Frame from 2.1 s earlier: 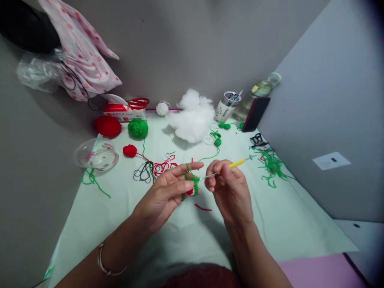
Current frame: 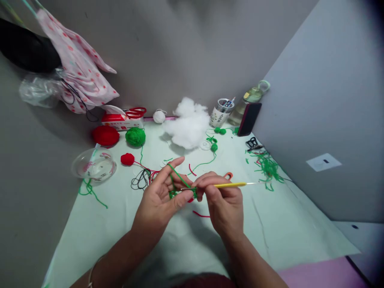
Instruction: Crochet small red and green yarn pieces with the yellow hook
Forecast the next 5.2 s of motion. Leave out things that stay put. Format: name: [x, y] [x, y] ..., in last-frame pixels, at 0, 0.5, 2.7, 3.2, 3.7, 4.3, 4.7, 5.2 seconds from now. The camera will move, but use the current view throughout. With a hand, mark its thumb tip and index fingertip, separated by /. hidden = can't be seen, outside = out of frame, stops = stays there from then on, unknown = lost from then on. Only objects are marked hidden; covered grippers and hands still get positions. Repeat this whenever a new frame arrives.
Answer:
yellow crochet hook: [227, 186] [222, 209] [209, 205] [206, 198] [200, 192] [201, 193] [199, 190] [212, 184]
red, white and green crochet piece: [190, 194] [190, 204] [178, 212] [179, 205] [174, 201] [173, 201] [170, 197] [183, 194]
left hand: [192, 187]/[183, 158] [196, 187]/[190, 165] [193, 199]/[187, 189] [192, 194]/[187, 186] [186, 185]/[181, 181] [185, 184]/[181, 181] [181, 180]/[178, 179] [191, 178]/[188, 165]
right hand: [206, 185]/[199, 186] [194, 192]/[187, 189] unknown

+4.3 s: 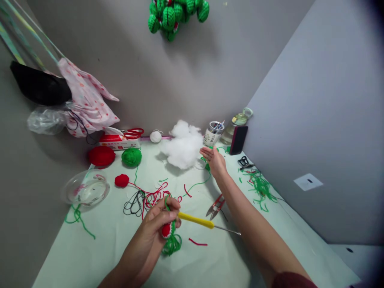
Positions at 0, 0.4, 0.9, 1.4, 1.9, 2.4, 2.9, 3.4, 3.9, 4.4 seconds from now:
yellow crochet hook: [196, 220] [193, 216] [205, 211] [225, 216] [206, 261] [219, 245] [226, 204] [219, 201] [230, 207] [217, 203]
red, white and green crochet piece: [168, 230] [165, 225] [178, 222] [185, 224] [184, 230] [185, 235] [192, 220] [191, 218] [179, 220] [189, 222]
left hand: [179, 210]/[176, 207] [176, 205]/[174, 204] [186, 206]/[183, 190] [192, 216]/[183, 187] [192, 214]/[181, 185] [191, 216]/[188, 193] [196, 218]/[192, 193] [193, 212]/[190, 192] [188, 205]/[188, 193] [192, 212]/[191, 193]
right hand: [214, 143]/[204, 149] [215, 147]/[212, 150] [189, 212]/[183, 207] [206, 213]/[198, 211] [193, 227]/[181, 222] [199, 221]/[189, 221] [209, 200]/[202, 202] [206, 197]/[199, 199] [209, 203]/[200, 204] [203, 200]/[196, 201]

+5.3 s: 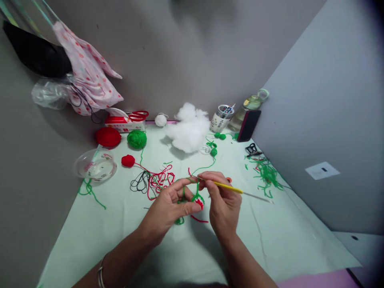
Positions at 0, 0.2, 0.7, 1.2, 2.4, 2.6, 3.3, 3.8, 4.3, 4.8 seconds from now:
yellow crochet hook: [226, 186] [227, 182] [239, 193] [231, 208] [212, 234] [219, 229] [223, 196] [228, 197] [226, 195] [220, 191]
red, white and green crochet piece: [198, 202] [197, 202] [186, 183] [187, 185] [189, 193] [188, 193] [191, 194] [195, 189] [193, 192] [194, 196]
left hand: [205, 204]/[201, 180] [205, 201]/[199, 187] [190, 182]/[185, 172] [188, 185]/[186, 176] [186, 183]/[185, 179] [187, 183]/[183, 182] [190, 188]/[185, 190] [189, 184]/[183, 191] [190, 189]/[184, 195] [192, 196]/[190, 169]
right hand: [207, 179]/[200, 178] [209, 173]/[203, 173] [219, 188]/[208, 190] [207, 198]/[198, 197] [198, 206]/[189, 206] [197, 203]/[190, 203] [200, 192]/[194, 192] [206, 189]/[202, 190] stops

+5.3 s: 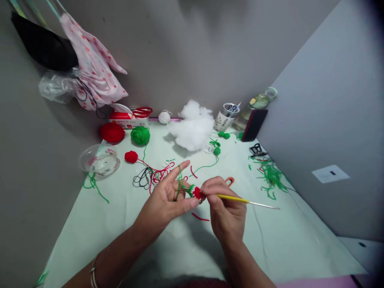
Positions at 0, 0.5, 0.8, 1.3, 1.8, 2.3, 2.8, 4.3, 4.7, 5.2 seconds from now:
yellow crochet hook: [231, 198] [241, 182] [233, 194] [224, 196] [158, 141] [175, 152] [183, 165] [151, 148] [170, 161] [211, 192]
red, white and green crochet piece: [196, 193] [196, 194] [197, 194] [199, 203] [146, 164] [159, 174] [161, 183] [129, 171] [146, 178] [188, 192]
orange thread snips: [229, 182] [229, 182] [229, 182] [229, 182] [219, 194] [199, 186] [198, 190] [176, 187] [171, 224] [178, 219]
loose coil of green yarn: [178, 207] [178, 207] [178, 207] [178, 207] [164, 190] [167, 200] [173, 201] hidden [191, 200] [191, 200]
left hand: [202, 199]/[188, 161] [198, 199]/[199, 174] [202, 198]/[204, 181] [201, 190]/[196, 202] [156, 159]/[149, 162] [166, 169]/[159, 174] [171, 172]/[163, 180] [136, 159]/[132, 164] [147, 162]/[145, 171] [192, 190]/[189, 184]
right hand: [206, 193]/[204, 192] [231, 179]/[223, 186] [213, 187]/[206, 188] [201, 191]/[195, 192] [228, 190]/[217, 190] [200, 187]/[190, 186] [179, 196]/[179, 209] [166, 193]/[167, 184] [167, 227]/[164, 198] [204, 191]/[196, 184]

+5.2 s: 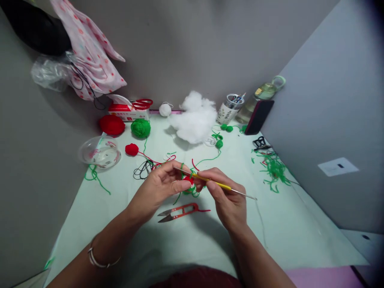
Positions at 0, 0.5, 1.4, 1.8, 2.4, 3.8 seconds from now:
yellow crochet hook: [214, 182] [210, 180] [210, 179] [211, 179] [210, 181] [205, 176]
red, white and green crochet piece: [189, 183] [191, 179] [196, 183] [199, 182] [197, 188] [195, 185]
left hand: [194, 181]/[191, 175] [199, 180]/[186, 177] [197, 184]/[191, 175] [199, 181]/[194, 177] [198, 185]/[196, 182] [194, 178]/[186, 179]
right hand: [206, 183]/[198, 175] [198, 182]/[196, 179] [201, 176]/[197, 176] [201, 181]/[201, 177] [198, 181]/[201, 178] [197, 177]/[199, 176]

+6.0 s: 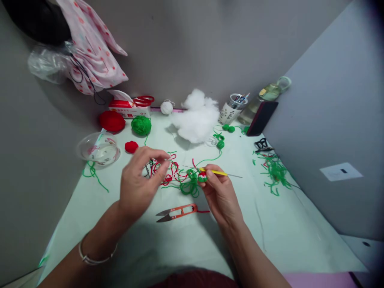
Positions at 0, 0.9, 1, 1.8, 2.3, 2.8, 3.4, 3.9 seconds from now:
yellow crochet hook: [214, 172] [206, 181] [206, 182] [214, 181] [218, 181] [221, 182] [225, 188] [221, 185]
red, white and green crochet piece: [202, 178] [193, 177] [191, 178] [194, 183] [196, 186] [197, 182] [201, 183] [198, 181]
left hand: [165, 160]/[169, 160] [187, 178]/[190, 179] [185, 179]/[191, 178] [190, 183]/[192, 175] [192, 186]/[193, 183] [194, 183]/[196, 177] [195, 178]/[197, 182] [204, 184]/[184, 183]
right hand: [206, 169]/[206, 169] [192, 178]/[193, 179] [190, 181]/[191, 178] [196, 182]/[197, 179] [199, 182]/[200, 178] [199, 182]/[202, 177] [213, 181]/[205, 181] [203, 182]/[208, 181]

